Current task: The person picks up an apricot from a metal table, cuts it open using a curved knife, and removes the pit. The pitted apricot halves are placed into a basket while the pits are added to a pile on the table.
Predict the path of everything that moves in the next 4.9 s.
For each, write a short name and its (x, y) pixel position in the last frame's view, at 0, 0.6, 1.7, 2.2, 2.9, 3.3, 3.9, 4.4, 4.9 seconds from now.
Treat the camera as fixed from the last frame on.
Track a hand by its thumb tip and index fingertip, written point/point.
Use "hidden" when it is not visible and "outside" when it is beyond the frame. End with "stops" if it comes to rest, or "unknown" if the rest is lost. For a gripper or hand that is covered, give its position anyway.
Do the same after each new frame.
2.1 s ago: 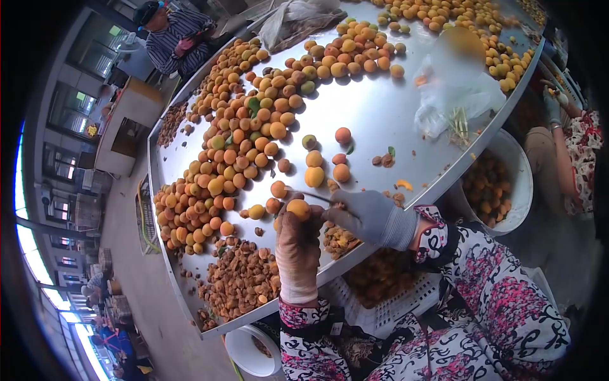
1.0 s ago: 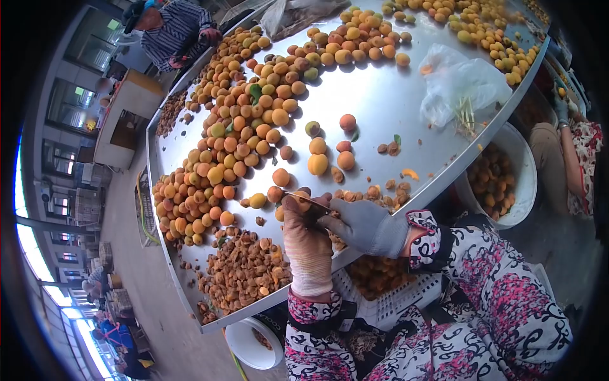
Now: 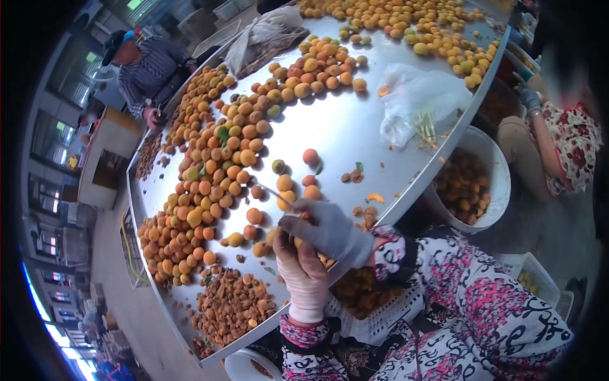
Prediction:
curved knife: (279, 197) (286, 183) (334, 150) (338, 152) (296, 224) (274, 262) (304, 210) (276, 219) (281, 245)
yellow-orange apricot: (299, 229) hidden (312, 244) (321, 248) hidden hidden (347, 284) hidden hidden
left hand: (295, 245)/(275, 224) (301, 238)/(294, 222) (293, 233)/(317, 229) (305, 233)/(323, 229) (285, 228)/(304, 224) (281, 237)/(293, 225) (318, 267)/(317, 253) (267, 251)/(256, 235) (262, 257)/(267, 238)
right hand: (288, 222)/(292, 218) (286, 211)/(291, 209) (307, 164)/(322, 194) (313, 161)/(318, 192) (276, 247)/(288, 238) (295, 256)/(292, 243) (296, 224)/(303, 211) (287, 237)/(294, 230) (292, 261)/(293, 248)

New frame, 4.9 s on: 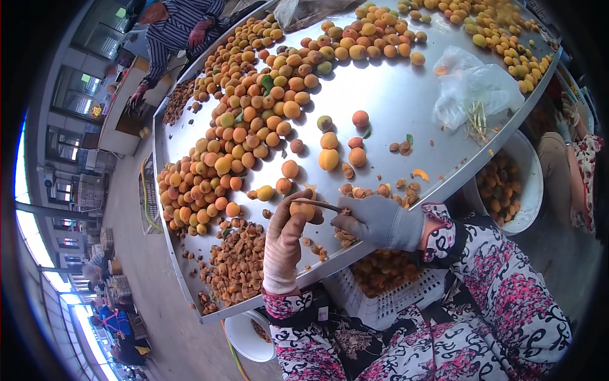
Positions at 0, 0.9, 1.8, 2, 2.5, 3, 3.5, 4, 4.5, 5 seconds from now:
curved knife: (324, 205) (326, 199) (323, 208) (325, 204) (336, 161) (393, 113) (370, 152) (383, 145) (326, 194) (350, 173)
brownish-orange apricot: (302, 210) (304, 194) (310, 196) (307, 194) (334, 202) (353, 216) hidden hidden hidden (342, 233)
left hand: (303, 214)/(309, 194) (306, 196)/(310, 181) (293, 193)/(313, 184) (290, 191)/(308, 180) (308, 198)/(330, 187) (336, 200)/(358, 195) (353, 194)/(367, 188) (353, 194)/(360, 191) (331, 201)/(330, 187) (344, 229)/(348, 213)
right hand: (335, 224)/(335, 210) (325, 215)/(326, 206) (321, 221)/(320, 210) (324, 222)/(324, 214) (344, 201)/(345, 186) (367, 139)/(371, 157) (351, 173)/(346, 157) (351, 161)/(341, 156) (341, 211)/(343, 197) (350, 190)/(358, 173)

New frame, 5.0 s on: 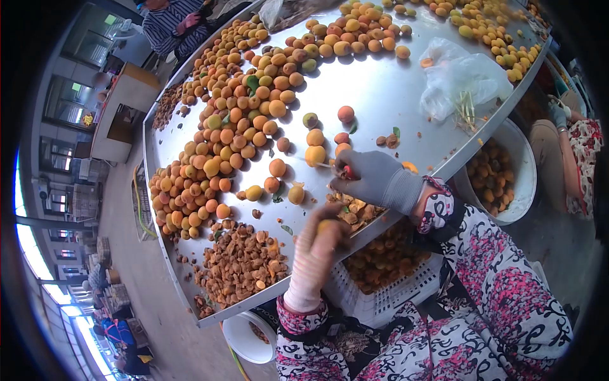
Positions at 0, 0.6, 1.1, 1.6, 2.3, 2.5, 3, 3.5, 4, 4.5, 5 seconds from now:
curved knife: (335, 169) (318, 158) (321, 174) (309, 202) (312, 194) (308, 192) (309, 195) (311, 199) (319, 149) (334, 162) (341, 138)
reddish-orange apricot: (272, 185) (271, 184) (308, 190) (278, 202) (287, 191) (289, 188) (287, 191) (292, 192) (331, 199) (335, 192) (338, 185)
left hand: (331, 225)/(334, 209) (279, 189)/(257, 181) (307, 203)/(301, 176) (281, 209)/(275, 184) (271, 193)/(293, 174) (273, 191)/(293, 172) (270, 193)/(289, 178) (273, 190)/(292, 184) (332, 201)/(313, 172) (333, 197)/(327, 170) (330, 187)/(341, 178)
right hand: (335, 185)/(343, 168) (327, 179)/(334, 164) (325, 189)/(334, 178) (327, 219)/(337, 205) (318, 216)/(317, 197) (315, 215)/(320, 202) (316, 216)/(324, 207) (309, 216)/(315, 212) (323, 174)/(326, 176) (322, 173)/(328, 176) (328, 165)/(330, 156)

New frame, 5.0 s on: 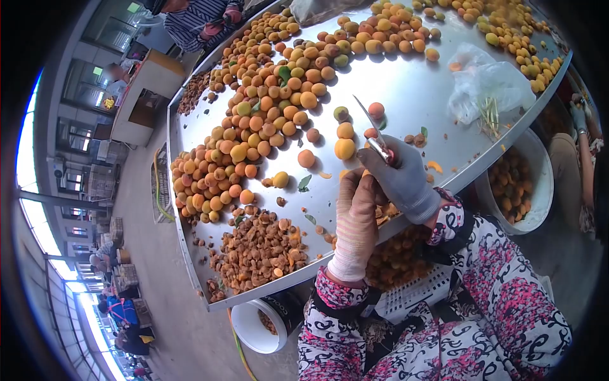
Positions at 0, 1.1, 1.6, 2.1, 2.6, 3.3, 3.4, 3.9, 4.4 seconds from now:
curved knife: (375, 131) (342, 216) (327, 202) (375, 171) (423, 108) (389, 144) (380, 170) (404, 112) (364, 158)
reddish-orange apricot: (368, 176) hidden hidden (336, 194) (360, 203) (370, 206) (372, 206) (379, 209) (362, 202)
left hand: (363, 177)/(372, 170) (356, 184)/(381, 180) (386, 205)/(362, 177) (318, 179)/(347, 175) (344, 187)/(368, 187) (373, 188)/(388, 178) (366, 186)/(381, 178) (362, 188)/(379, 206) (360, 189)/(370, 209)
right hand: (361, 156)/(363, 148) (366, 207)/(372, 194) (352, 194)/(358, 185) (355, 186)/(370, 184) (395, 120)/(404, 154) (368, 169)/(374, 180) (356, 186)/(374, 189) (385, 123)/(363, 132) (343, 167)/(331, 154)

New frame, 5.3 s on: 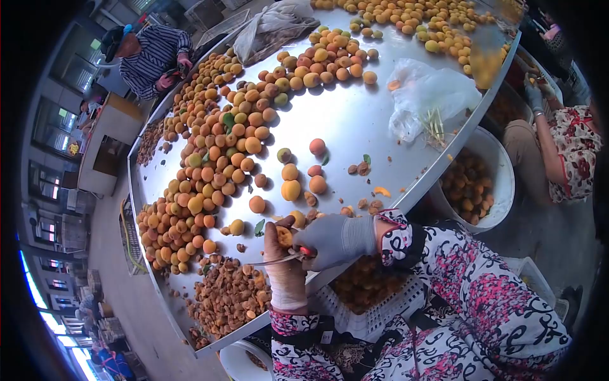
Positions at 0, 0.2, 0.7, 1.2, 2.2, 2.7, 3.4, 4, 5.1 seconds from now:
curved knife: (284, 258) (311, 212) (298, 177) (298, 181) (286, 228) (287, 226) (289, 224) (293, 237) (285, 195)
large yellow apricot: (290, 190) (290, 190) (290, 190) (280, 208) (261, 238) (267, 232) (269, 222) (275, 232) hidden
left hand: (269, 227)/(289, 220) (264, 233)/(287, 229) (289, 202)/(269, 185) (309, 206)/(300, 198) (271, 240)/(255, 219) (264, 234)/(261, 220) (265, 227)/(275, 212) (261, 235)/(276, 215) (312, 241)/(291, 216)
right hand: (307, 265)/(311, 251) (304, 235)/(308, 224) (305, 198)/(311, 188) (309, 203)/(315, 195) (301, 245)/(306, 235) (298, 257)/(292, 245) (292, 239)/(295, 231) (296, 254)/(301, 243) (285, 218)/(296, 219)

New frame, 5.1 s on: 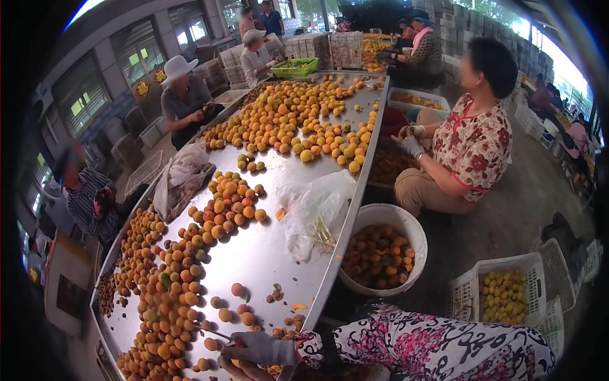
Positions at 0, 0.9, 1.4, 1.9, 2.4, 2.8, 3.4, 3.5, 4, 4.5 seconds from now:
curved knife: (219, 335) (232, 333) (230, 332) (234, 310) (232, 331) (239, 292) (236, 290) (235, 290) (229, 294) (226, 309)
large yellow apricot: hidden (244, 358) (238, 366) (258, 357) (259, 361) (255, 363) stops
left hand: (241, 361)/(225, 349) (228, 360)/(242, 350) (220, 367)/(236, 351) (237, 351)/(255, 345) (242, 351)/(254, 337) (237, 356)/(255, 350) (235, 354)/(251, 347) (234, 355)/(250, 349) (234, 353)/(253, 352) (233, 351)/(250, 345)
right hand: (223, 351)/(235, 349) (226, 342)/(229, 339) (228, 345)/(234, 349) (217, 333)/(219, 331) (221, 351)/(226, 349) (227, 300)/(242, 318) (222, 303)/(231, 316) (222, 304)/(233, 317) (216, 311)/(225, 324) (212, 330)/(219, 337)

